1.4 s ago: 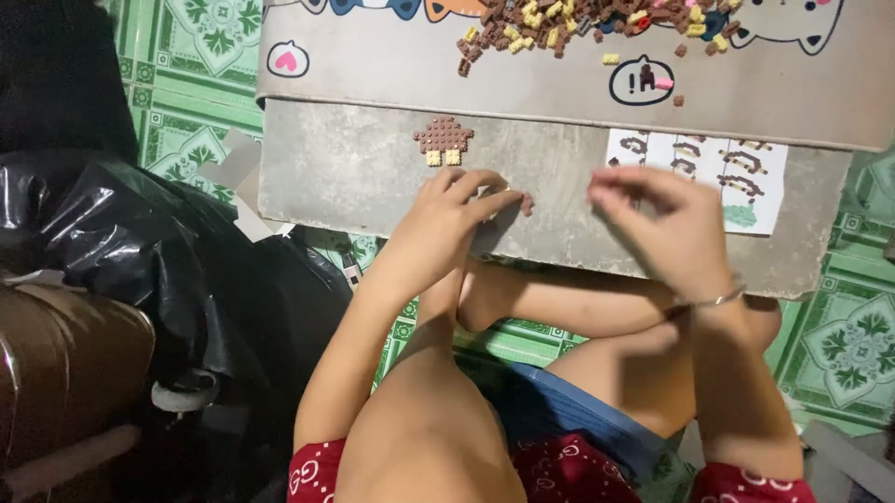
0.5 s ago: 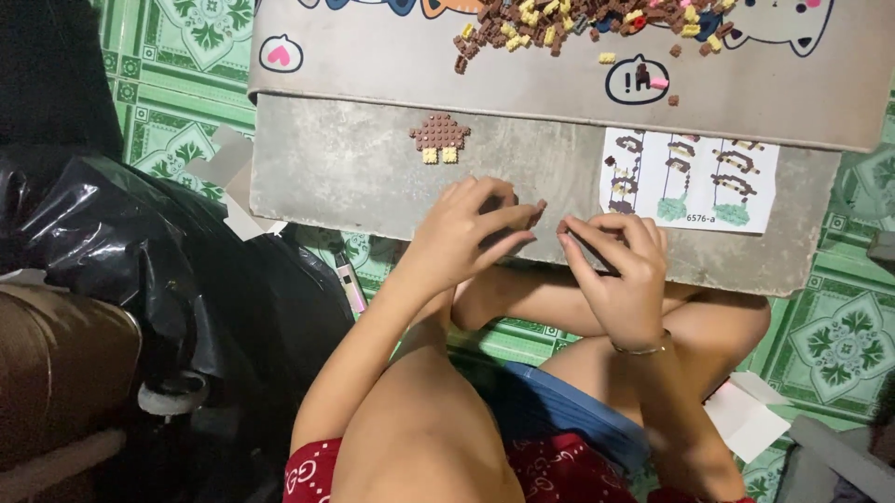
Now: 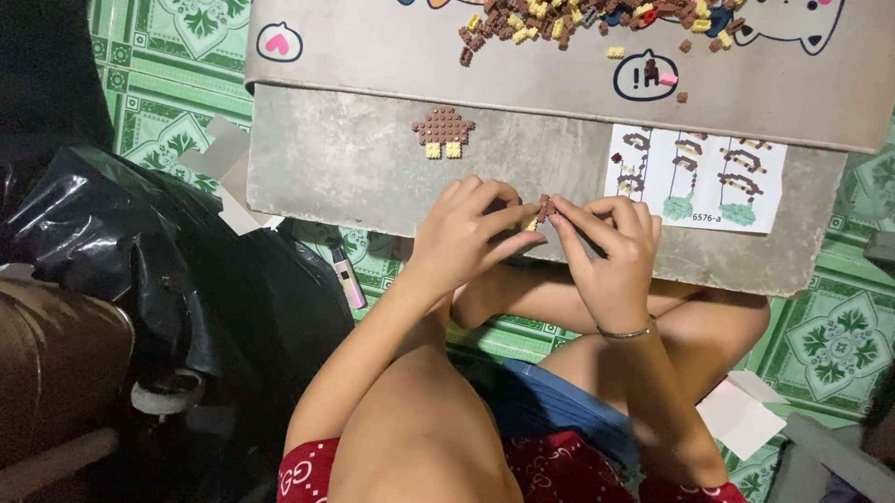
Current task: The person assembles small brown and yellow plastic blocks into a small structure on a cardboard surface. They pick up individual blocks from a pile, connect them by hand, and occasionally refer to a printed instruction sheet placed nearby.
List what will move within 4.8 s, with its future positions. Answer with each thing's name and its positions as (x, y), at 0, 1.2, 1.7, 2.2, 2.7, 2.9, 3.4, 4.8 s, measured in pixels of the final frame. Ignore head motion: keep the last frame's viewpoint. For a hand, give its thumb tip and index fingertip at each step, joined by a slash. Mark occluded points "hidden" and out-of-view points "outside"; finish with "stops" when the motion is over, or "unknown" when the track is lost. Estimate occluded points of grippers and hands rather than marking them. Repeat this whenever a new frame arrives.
brown and yellow block assembly: (534, 217) (532, 220) (534, 218) (534, 218) (534, 229) (530, 229) (528, 230) (527, 186)
small brown block: hidden hidden hidden hidden (736, 28) (755, 32) (767, 22) (772, 39)
left hand: (540, 237)/(535, 210) (540, 235)/(531, 216) (534, 237)/(533, 213) (535, 235)/(538, 211) (536, 241)/(546, 223) (540, 252)/(539, 211) (540, 246)/(538, 222) (514, 215)/(534, 201)
right hand: (556, 216)/(556, 200) (555, 221)/(552, 209) (584, 236)/(584, 225) (748, 54)/(758, 15) (744, 31)/(747, 28) (764, 39)/(767, 38) (764, 38)/(772, 20) (784, 40)/(812, 19)

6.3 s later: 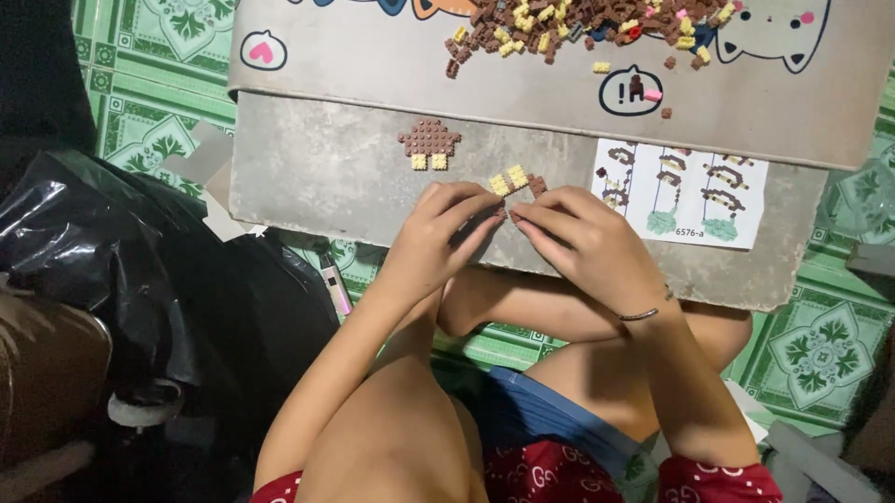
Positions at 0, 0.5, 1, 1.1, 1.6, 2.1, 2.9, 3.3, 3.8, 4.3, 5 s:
brown and yellow block assembly: (513, 186) (513, 186) (514, 187) (514, 187) (514, 186) (513, 186) (530, 205) (537, 215) (539, 218) (542, 220) (542, 235)
small brown block: (452, 68) (452, 68) (452, 68) (452, 68) (452, 68) (452, 68) (450, 62) (471, 56) (700, 108) (716, 106) (643, 183)
left hand: (497, 219)/(502, 197) (494, 219)/(499, 198) (495, 219)/(501, 200) (496, 220)/(501, 201) (495, 219)/(500, 202) (494, 220)/(499, 206) (511, 255)/(531, 217) (498, 236)/(525, 198) (523, 244)/(522, 181) (526, 243)/(517, 204) (524, 253)/(520, 210)
right hand: (523, 225)/(519, 213) (516, 221)/(509, 210) (516, 222)/(509, 211) (514, 224)/(509, 212) (513, 223)/(511, 214) (511, 230)/(510, 226) (469, 63)/(460, 81) (479, 62)/(462, 50) (705, 111)/(715, 103) (717, 116)/(731, 105) (647, 190)/(649, 174)

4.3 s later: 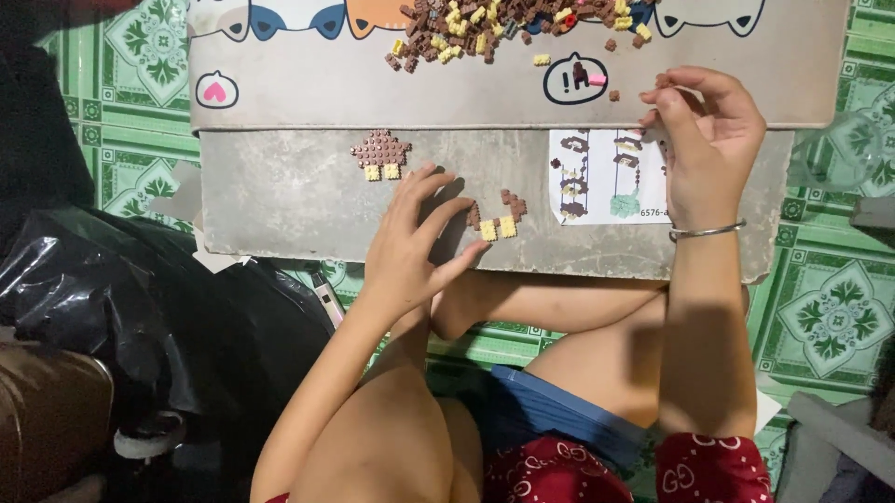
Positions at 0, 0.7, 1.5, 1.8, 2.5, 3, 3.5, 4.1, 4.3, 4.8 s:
brown and yellow block assembly: (496, 218) (498, 232) (494, 233) (494, 234) (492, 237) (485, 237) (496, 229) stops
small brown block: (660, 81) (597, 168) (483, 214) (483, 213) (482, 214) (480, 218) hidden hidden hidden hidden
small brown block: hidden hidden hidden hidden hidden hidden hidden outside (663, 23) (657, 148)
right hand: (661, 91)/(672, 79) (603, 174)/(602, 158) (494, 218)/(487, 205) (494, 221)/(488, 204) (493, 222)/(489, 205) (489, 220)/(486, 220) (592, 14)/(591, 3) outside (662, 38)/(669, 18) (654, 154)/(661, 140)

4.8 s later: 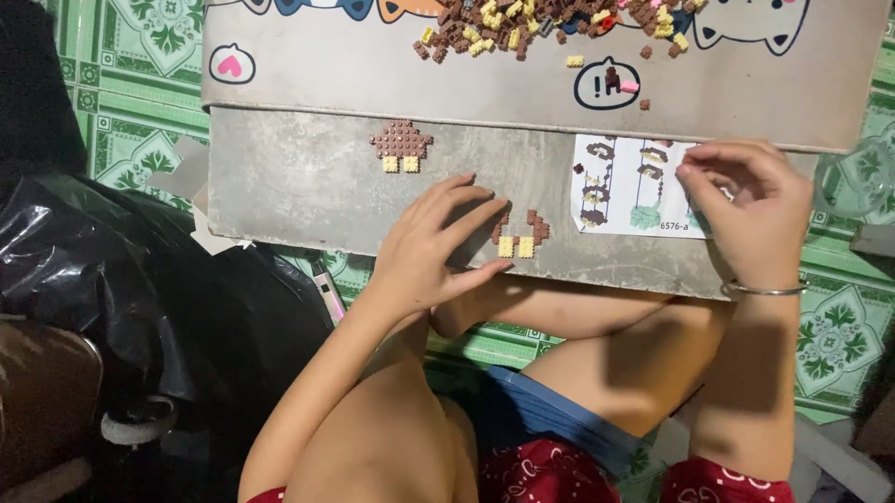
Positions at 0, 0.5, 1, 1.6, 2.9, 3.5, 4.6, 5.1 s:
small brown block: (685, 162) (620, 178) (511, 216) (509, 218) hidden hidden hidden hidden
small brown block: hidden hidden hidden hidden (644, 54) (517, 217) stops
right hand: (681, 168)/(691, 154) (626, 183)/(621, 171) (523, 220)/(519, 219) (519, 224)/(517, 220) (661, 72)/(645, 48) (528, 223)/(523, 210) stops

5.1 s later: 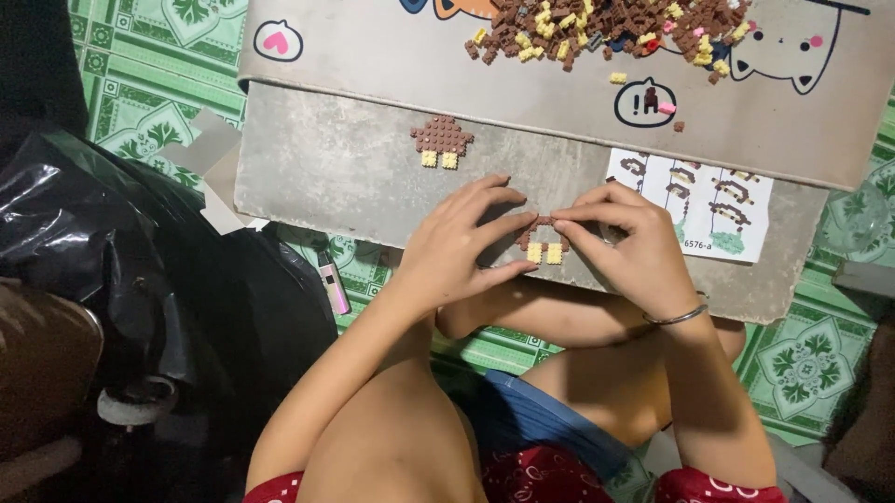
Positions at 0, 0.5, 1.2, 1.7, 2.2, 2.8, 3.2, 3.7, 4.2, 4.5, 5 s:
brown and yellow block assembly: (543, 243) (543, 241) (543, 241) (541, 241) (544, 242) (549, 245) (555, 247) (554, 246) (560, 242) (561, 241) (558, 235)
left hand: (530, 266)/(533, 220) (531, 265)/(535, 219) (533, 265)/(537, 216) (534, 264)/(535, 218) (540, 265)/(538, 216) (542, 263)/(552, 217) (549, 264)/(553, 221) (548, 264)/(552, 222) (547, 263)/(554, 226) (548, 265)/(556, 219) (551, 260)/(547, 207)
right hand: (563, 226)/(555, 215) (564, 224)/(555, 213) (561, 225)/(556, 216) (559, 228)/(558, 221) (569, 253)/(556, 223) (566, 237)/(553, 214) (564, 234)/(562, 215) (562, 229)/(560, 212) (594, 230)/(592, 206) (732, 210)/(738, 182) (731, 212)/(718, 198)

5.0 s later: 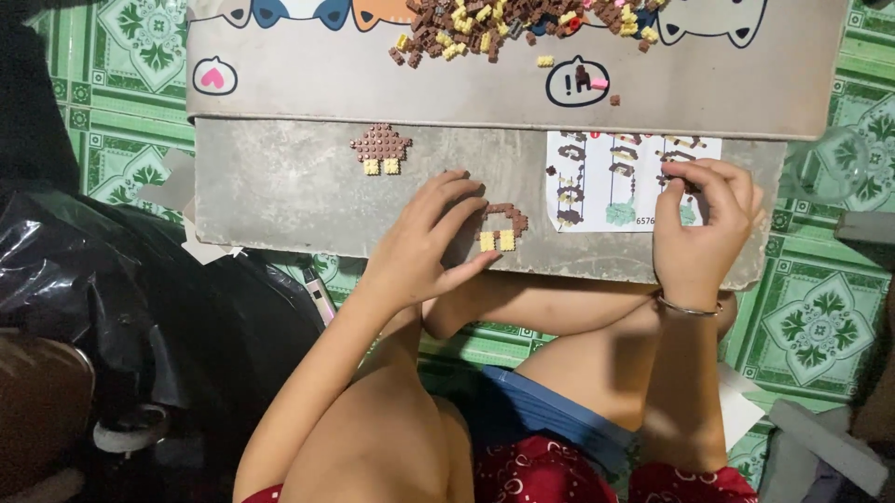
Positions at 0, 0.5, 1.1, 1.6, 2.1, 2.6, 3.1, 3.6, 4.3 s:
small brown block: hidden hidden hidden hidden (608, 14) (644, 19) (557, 184) (507, 212) (506, 210)
left hand: (497, 253)/(486, 202) (496, 252)/(486, 191) (491, 245)/(483, 197) (486, 248)/(486, 206) (469, 240)/(490, 199) (493, 252)/(486, 199) stops
right hand: (681, 182)/(664, 169) (679, 182)/(663, 170) (681, 182)/(666, 164) (659, 65)/(639, 42) (609, 10)/(618, 15) (653, 8)/(655, 26) (563, 194)/(562, 173) (526, 230)/(513, 222) (525, 229)/(514, 222)

